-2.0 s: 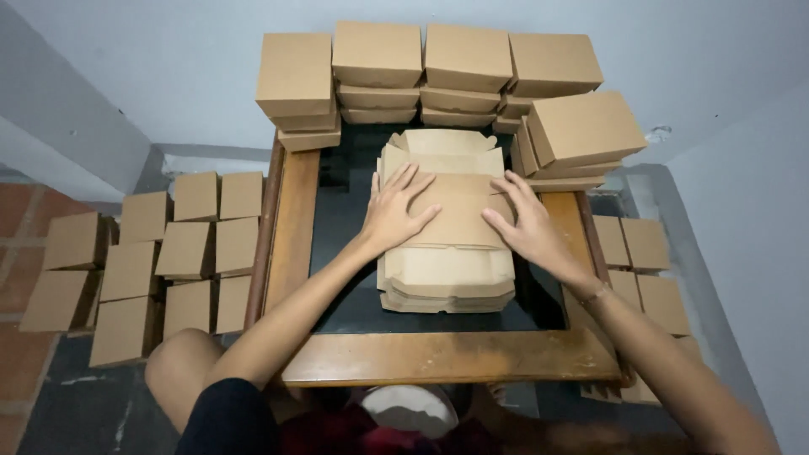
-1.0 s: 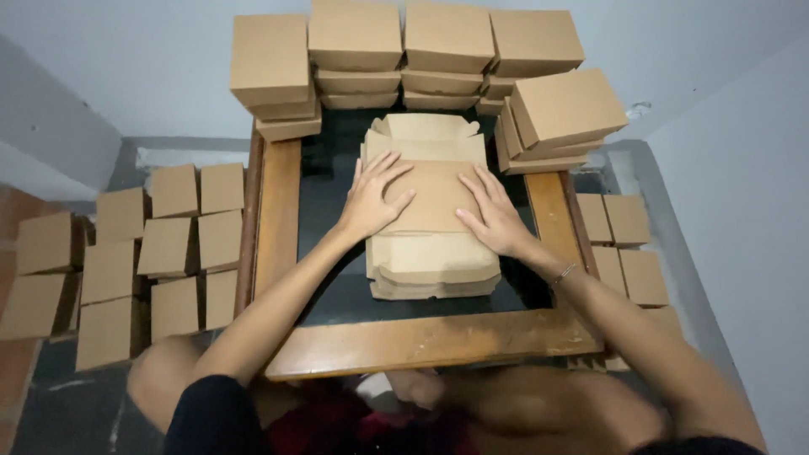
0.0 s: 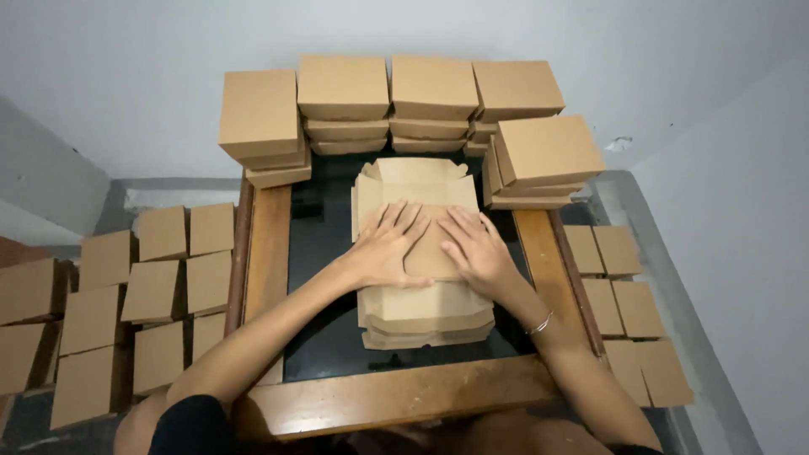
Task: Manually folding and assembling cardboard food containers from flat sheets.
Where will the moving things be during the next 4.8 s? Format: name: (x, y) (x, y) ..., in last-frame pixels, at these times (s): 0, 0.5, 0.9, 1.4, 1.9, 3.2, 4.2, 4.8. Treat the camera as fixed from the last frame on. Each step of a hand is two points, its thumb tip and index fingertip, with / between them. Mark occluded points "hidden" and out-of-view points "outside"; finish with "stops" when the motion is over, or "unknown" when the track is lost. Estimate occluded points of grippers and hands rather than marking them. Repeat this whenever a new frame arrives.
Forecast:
brown cardboard box blank: (427, 244) (430, 239) (432, 225) (423, 182) (433, 179) (393, 273) (418, 274) (416, 274)
left hand: (433, 291)/(426, 220) (421, 282)/(421, 217) (422, 250)/(425, 220) (360, 189)/(371, 169) (351, 181)/(373, 179) (360, 193)/(364, 186) (382, 211)/(387, 210) (393, 232)/(384, 216)
right hand: (440, 243)/(438, 223) (487, 236)/(462, 212) (517, 254)/(485, 211) (471, 239)/(515, 187) (482, 215)/(488, 206) (435, 206)/(436, 207) (451, 209)/(436, 208) (434, 230)/(430, 213)

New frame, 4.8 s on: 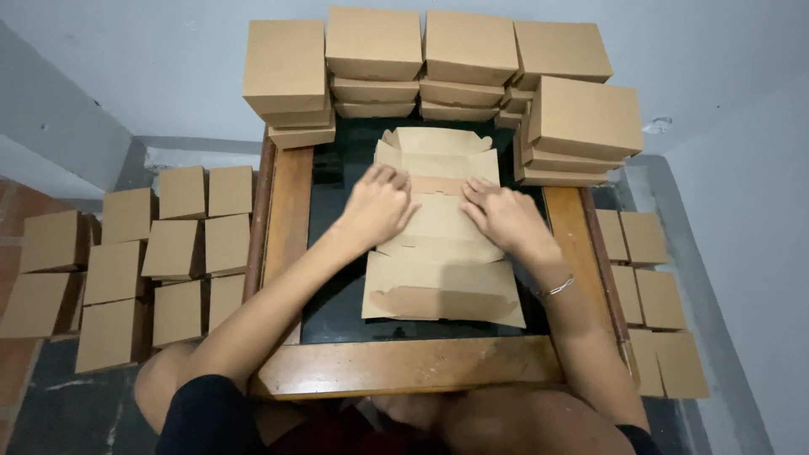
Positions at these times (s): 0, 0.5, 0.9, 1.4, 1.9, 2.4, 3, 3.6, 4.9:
brown cardboard box blank: (440, 250) (444, 250) (440, 248) (450, 250) (453, 251) (446, 253) (445, 247) (448, 245) (421, 242)
left hand: (419, 205)/(410, 189) (435, 223)/(428, 207) (426, 208)/(422, 173) (430, 209)/(426, 175) (418, 207)/(424, 182) (422, 213)/(428, 178) (407, 188)/(418, 172) (396, 178)/(408, 173) (355, 177)/(359, 170)
right hand: (462, 205)/(458, 188) (441, 216)/(440, 189) (455, 210)/(449, 190) (451, 206)/(443, 182) (467, 207)/(459, 185) (469, 208)/(462, 188) (488, 187)/(480, 177) (491, 184)/(491, 169) (470, 248)/(475, 207)

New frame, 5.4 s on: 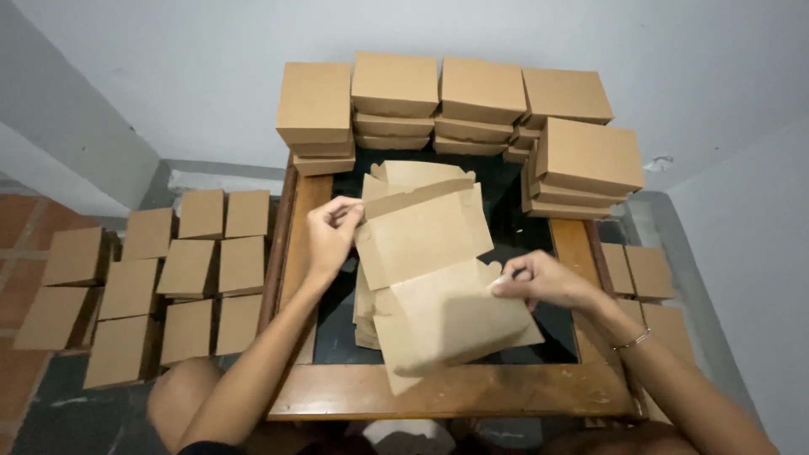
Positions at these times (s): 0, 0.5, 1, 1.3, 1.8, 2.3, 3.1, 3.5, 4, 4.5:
brown cardboard box blank: (436, 276) (494, 256) (467, 251) (472, 253) (472, 258) (471, 258) (470, 251) (470, 252) (471, 253) (445, 258)
left hand: (360, 207)/(366, 200) (381, 284)/(398, 251) (376, 316)/(383, 286) (379, 314)/(387, 287) (398, 283)/(402, 276) (396, 284)/(409, 244) (400, 282)/(410, 244) (397, 280)/(408, 244) (400, 275)/(410, 242) (374, 220)/(379, 197)
right hand: (496, 293)/(501, 289) (538, 205)/(544, 208) (448, 304)/(450, 292) (415, 311)/(417, 297) (417, 313)/(411, 298) (402, 323)/(387, 291) (407, 321)/(402, 295) (405, 321)/(389, 294) (453, 308)/(437, 290) (428, 319)/(412, 301)

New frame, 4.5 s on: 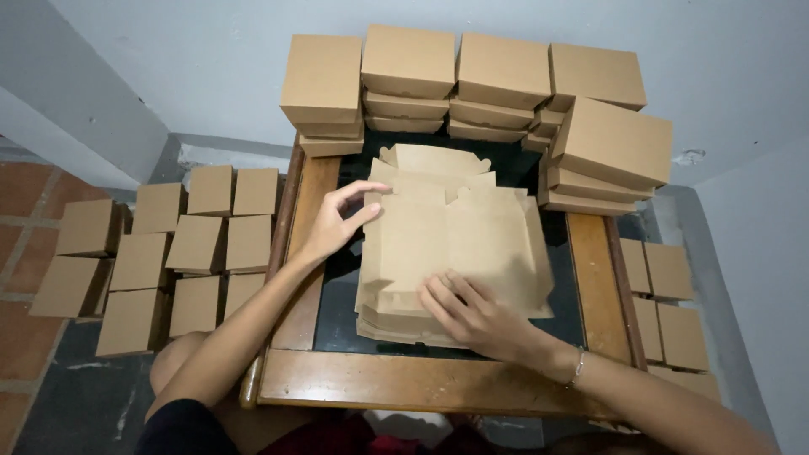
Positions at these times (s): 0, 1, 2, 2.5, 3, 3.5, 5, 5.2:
brown cardboard box blank: (455, 249) (455, 240) (460, 235) (460, 232) stops
left hand: (384, 205)/(390, 181) (401, 266)/(392, 261) (399, 248)/(403, 234) (400, 260)/(406, 234) stops
right hand: (435, 311)/(418, 292) (431, 278)/(427, 265) (438, 295)/(432, 274) (443, 295)/(436, 278) (441, 297)/(439, 280) (443, 302)/(448, 287) (414, 304)/(391, 267) (432, 301)/(438, 273)

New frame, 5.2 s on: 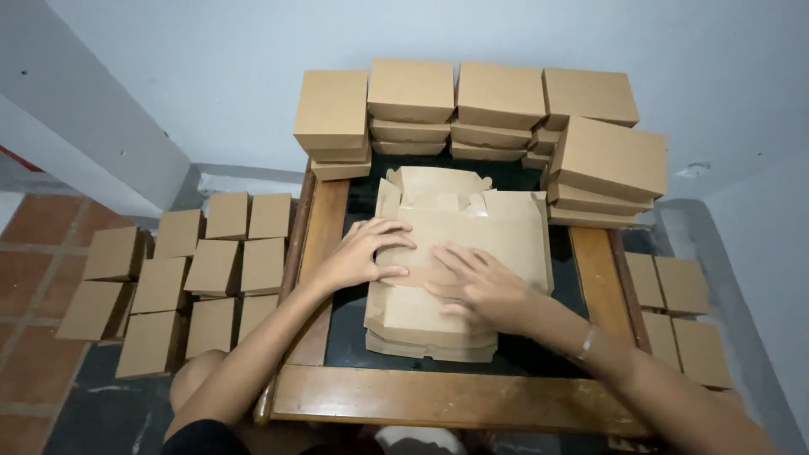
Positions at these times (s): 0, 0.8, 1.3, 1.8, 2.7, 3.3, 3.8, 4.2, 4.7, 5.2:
brown cardboard box blank: (465, 245) (465, 248) (466, 247) (470, 245) (433, 238) (430, 233) stops
left hand: (410, 279)/(412, 251) (406, 289)/(414, 256) (408, 288)/(414, 252) (455, 295)/(449, 290) (435, 299)/(427, 282) (433, 267)/(424, 254) (430, 274)/(420, 255) stops
right hand: (440, 316)/(445, 290) (465, 338)/(455, 281) (466, 337)/(467, 272) (467, 338)/(473, 275) (459, 325)/(466, 296) (455, 300)/(452, 288) (454, 295)/(427, 279) (445, 310)/(430, 285) (446, 310)/(441, 284) (444, 313)/(429, 282)

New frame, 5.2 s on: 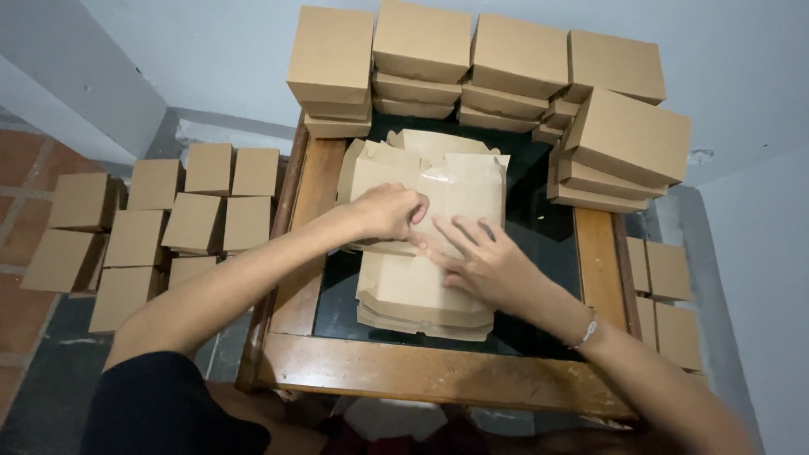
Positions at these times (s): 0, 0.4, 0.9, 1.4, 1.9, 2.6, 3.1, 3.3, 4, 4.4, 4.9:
brown cardboard box blank: (425, 201) (426, 202) (426, 203) (409, 200) (391, 197) stops
left hand: (424, 249)/(412, 226) (434, 255)/(414, 225) (431, 259)/(413, 220) (429, 254)/(423, 243) (406, 280)/(407, 247) (425, 235)/(413, 240) (407, 228)/(425, 204) (412, 235)/(429, 205) (413, 250)/(426, 183) (420, 251)/(433, 184) (421, 254)/(435, 190)
right hand: (440, 285)/(427, 253) (463, 288)/(449, 221) (465, 290)/(450, 225) (460, 288)/(456, 243) (453, 293)/(449, 253) (461, 247)/(457, 228) (470, 246)/(448, 256) (448, 247)/(429, 254) (454, 262)/(449, 256) (464, 251)/(448, 257) (470, 248)/(448, 256)

